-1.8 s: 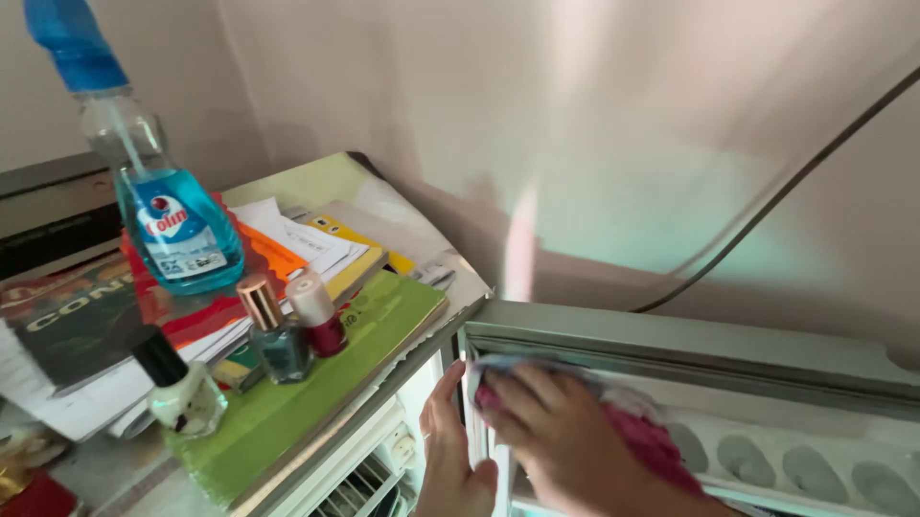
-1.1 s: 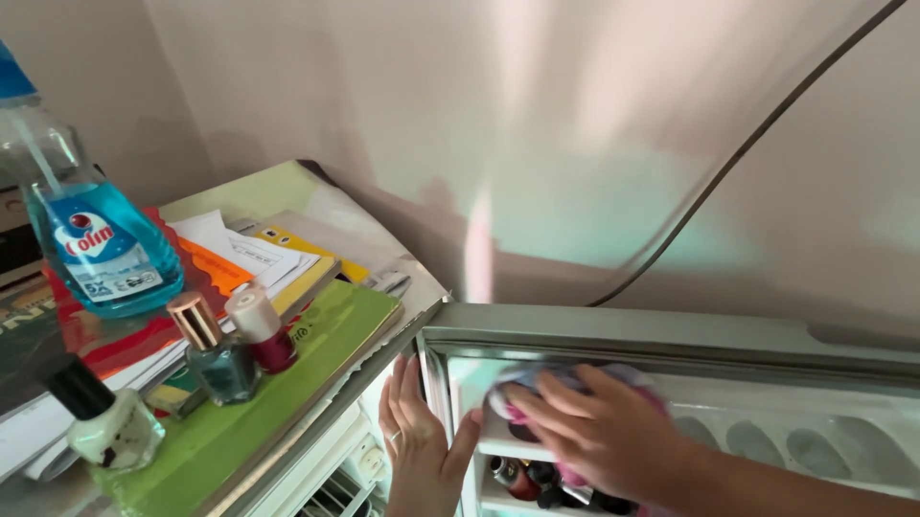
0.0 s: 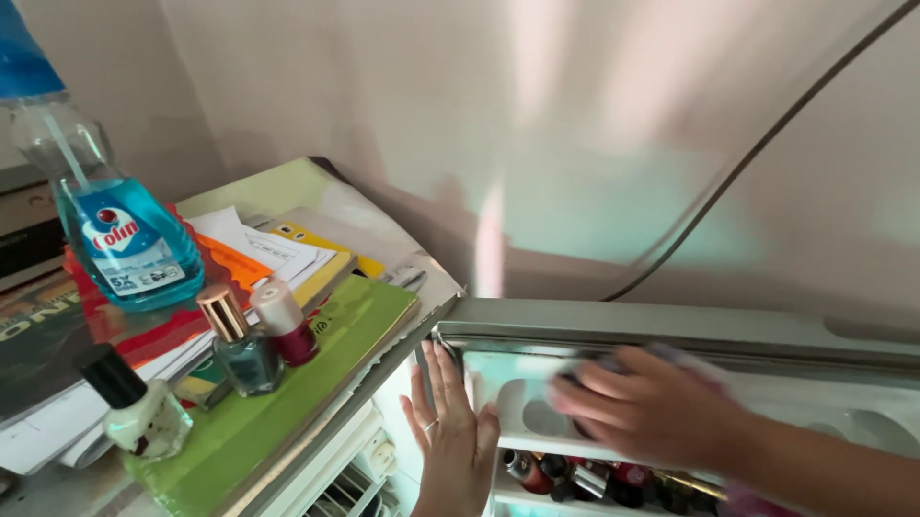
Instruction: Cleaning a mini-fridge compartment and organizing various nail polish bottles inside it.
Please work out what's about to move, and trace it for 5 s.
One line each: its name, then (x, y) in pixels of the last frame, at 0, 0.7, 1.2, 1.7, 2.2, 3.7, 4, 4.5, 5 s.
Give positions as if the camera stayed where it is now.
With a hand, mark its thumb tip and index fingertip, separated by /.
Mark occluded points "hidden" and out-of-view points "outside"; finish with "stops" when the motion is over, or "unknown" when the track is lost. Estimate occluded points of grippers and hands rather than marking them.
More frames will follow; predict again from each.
pink cleaning cloth: (676, 395) (647, 442) (663, 446) (665, 443) (666, 476) (760, 486) (749, 476) (799, 474) (806, 496)
left hand: (487, 411)/(436, 352) (485, 404)/(438, 348) (506, 382)/(427, 332) (510, 380)/(427, 326) (504, 390)/(428, 327) (495, 392)/(418, 332) (494, 395)/(421, 327) (645, 414)/(650, 359) (657, 397)/(688, 345)
right hand: (589, 420)/(566, 398) (555, 440)/(539, 422) (557, 430)/(545, 424) (550, 416)/(546, 415) (608, 435)/(580, 415) (641, 424)/(580, 373) (620, 431)/(587, 398) (688, 436)/(666, 403) (692, 426)/(693, 406)

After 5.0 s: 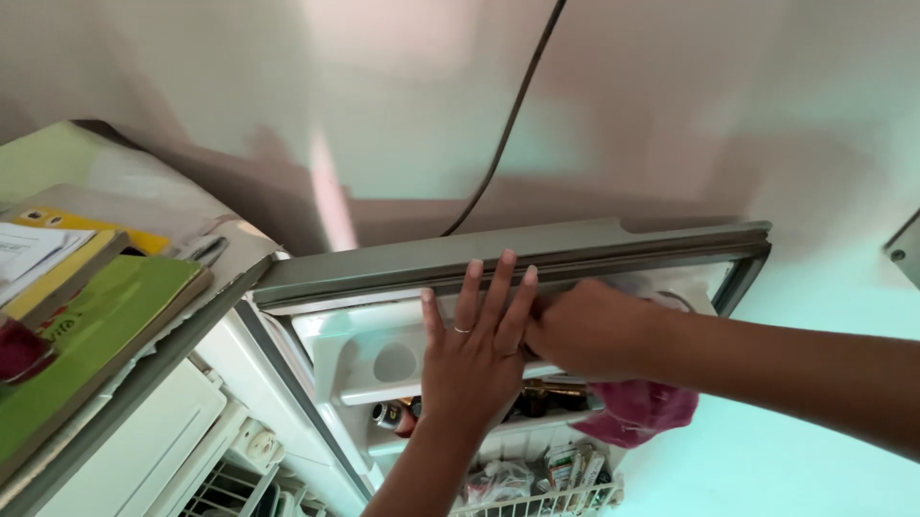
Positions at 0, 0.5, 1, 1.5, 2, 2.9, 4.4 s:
pink cleaning cloth: (641, 388) (686, 390) (722, 407) (663, 407) (626, 404) (680, 415) (656, 421)
left hand: (515, 329)/(530, 275) (497, 331)/(530, 268) (493, 332)/(526, 265) (513, 324)/(527, 266) (503, 328)/(527, 262) (607, 372)/(596, 285) (422, 404)/(392, 297)
right hand: (550, 349)/(550, 330) (598, 353)/(554, 316) (582, 312)/(578, 288) (553, 359)/(544, 341) (570, 333)/(554, 309) (628, 341)/(631, 311) (647, 402)/(626, 344)

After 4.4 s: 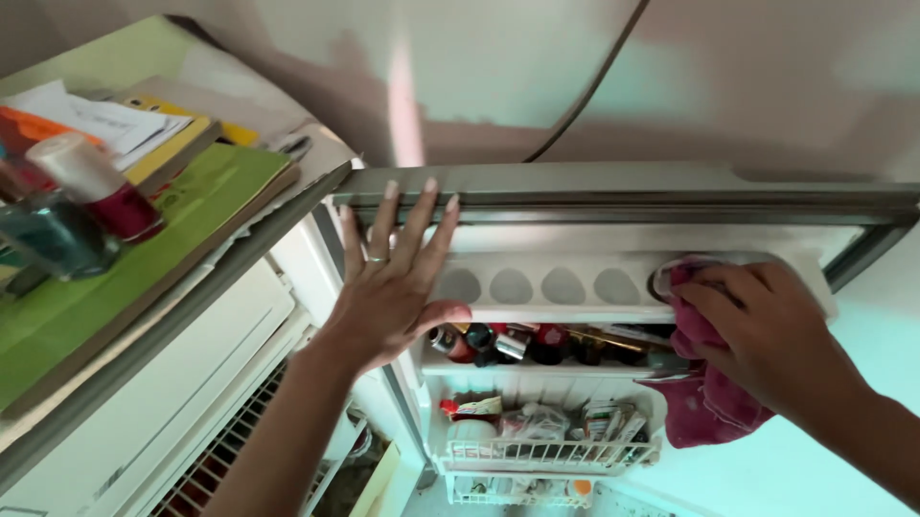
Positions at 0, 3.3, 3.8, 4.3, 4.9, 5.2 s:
pink cleaning cloth: (707, 371) hidden hidden hidden (458, 291) (448, 295)
grey-green nail polish with copper cap: (46, 230) (46, 230) (46, 230) (46, 230) (46, 230) (22, 256)
magenta nail polish with white cap: (98, 190) outside hidden hidden outside hidden
left hand: (473, 318)/(455, 209) (156, 169)/(162, 152) (494, 268)/(474, 261) (426, 433)/(471, 379) (154, 176)/(171, 137) (92, 200)/(56, 133)

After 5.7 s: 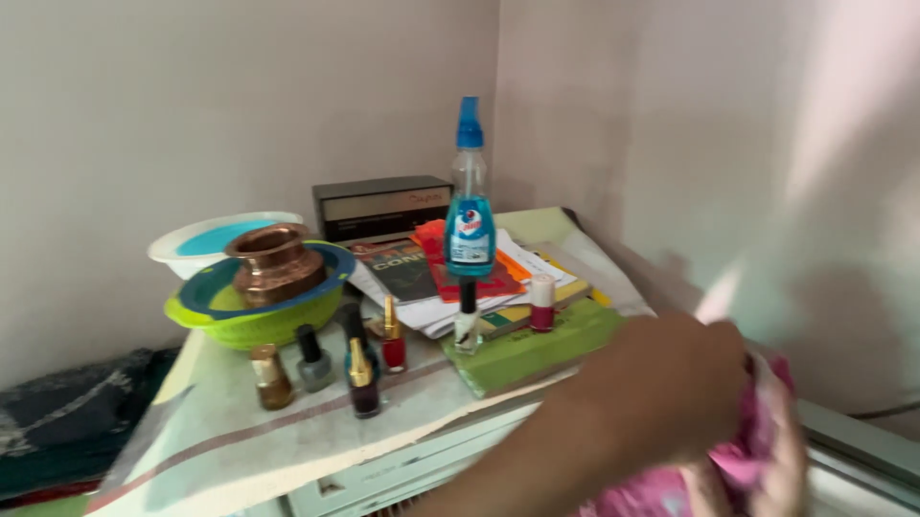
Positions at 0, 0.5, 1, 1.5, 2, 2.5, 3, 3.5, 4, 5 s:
pink cleaning cloth: (726, 460) (746, 462) (766, 464) (784, 465) outside outside outside outside (682, 468) (637, 441)
grey-green nail polish with copper cap: (626, 335) (769, 370) (724, 360) (749, 426) (620, 404) (667, 425) (676, 432) (681, 448) hidden hidden
white nail polish with black cap: (467, 320) (467, 320) (467, 320) (467, 320) (467, 320) (467, 320) (467, 320) (467, 320) (467, 320) (599, 360)
left hand: (699, 450)/(701, 403) (808, 385)/(775, 368) (759, 354)/(778, 354) (736, 446)/(724, 387) (656, 452)/(657, 439) (684, 437)/(647, 419) (685, 433)/(651, 438) (667, 427)/(649, 423) (395, 325)/(342, 271) (600, 335)/(608, 333)

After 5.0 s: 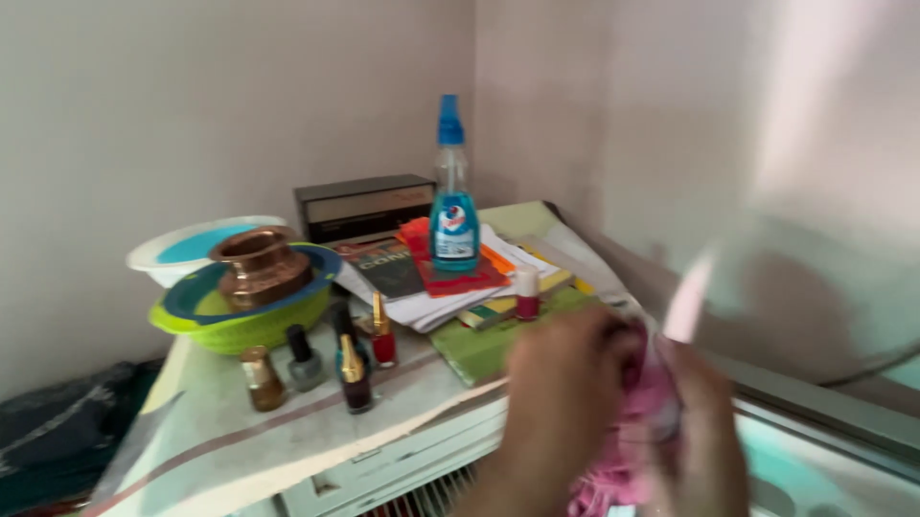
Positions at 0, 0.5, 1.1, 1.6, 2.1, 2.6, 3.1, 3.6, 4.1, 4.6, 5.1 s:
pink cleaning cloth: (635, 431) (691, 446) (731, 466) (707, 468) (702, 465) (734, 473) (697, 472) (690, 474) (654, 455) outside outside
white nail polish with black cap: (582, 346) (649, 368) (638, 390) (653, 395) (649, 389) (648, 386) (644, 390) (650, 389) (629, 377) (655, 380) (708, 423)
left hand: (599, 332)/(607, 330) (666, 360)/(638, 359) (628, 383)/(629, 361) (664, 398)/(642, 364) (663, 395)/(644, 363) (659, 387)/(647, 358) (656, 395)/(648, 369) (651, 399)/(661, 371) (635, 385)/(638, 369) (656, 381)/(658, 364) (697, 420)/(683, 395)
right hand: (656, 426)/(681, 366) (681, 429)/(686, 377) (732, 460)/(747, 420) (695, 456)/(707, 406) (685, 442)/(700, 402) (730, 459)/(739, 414) (710, 462)/(709, 422) (687, 424)/(701, 402) (650, 442)/(671, 392) (831, 482)/(851, 477) (910, 493)/outside

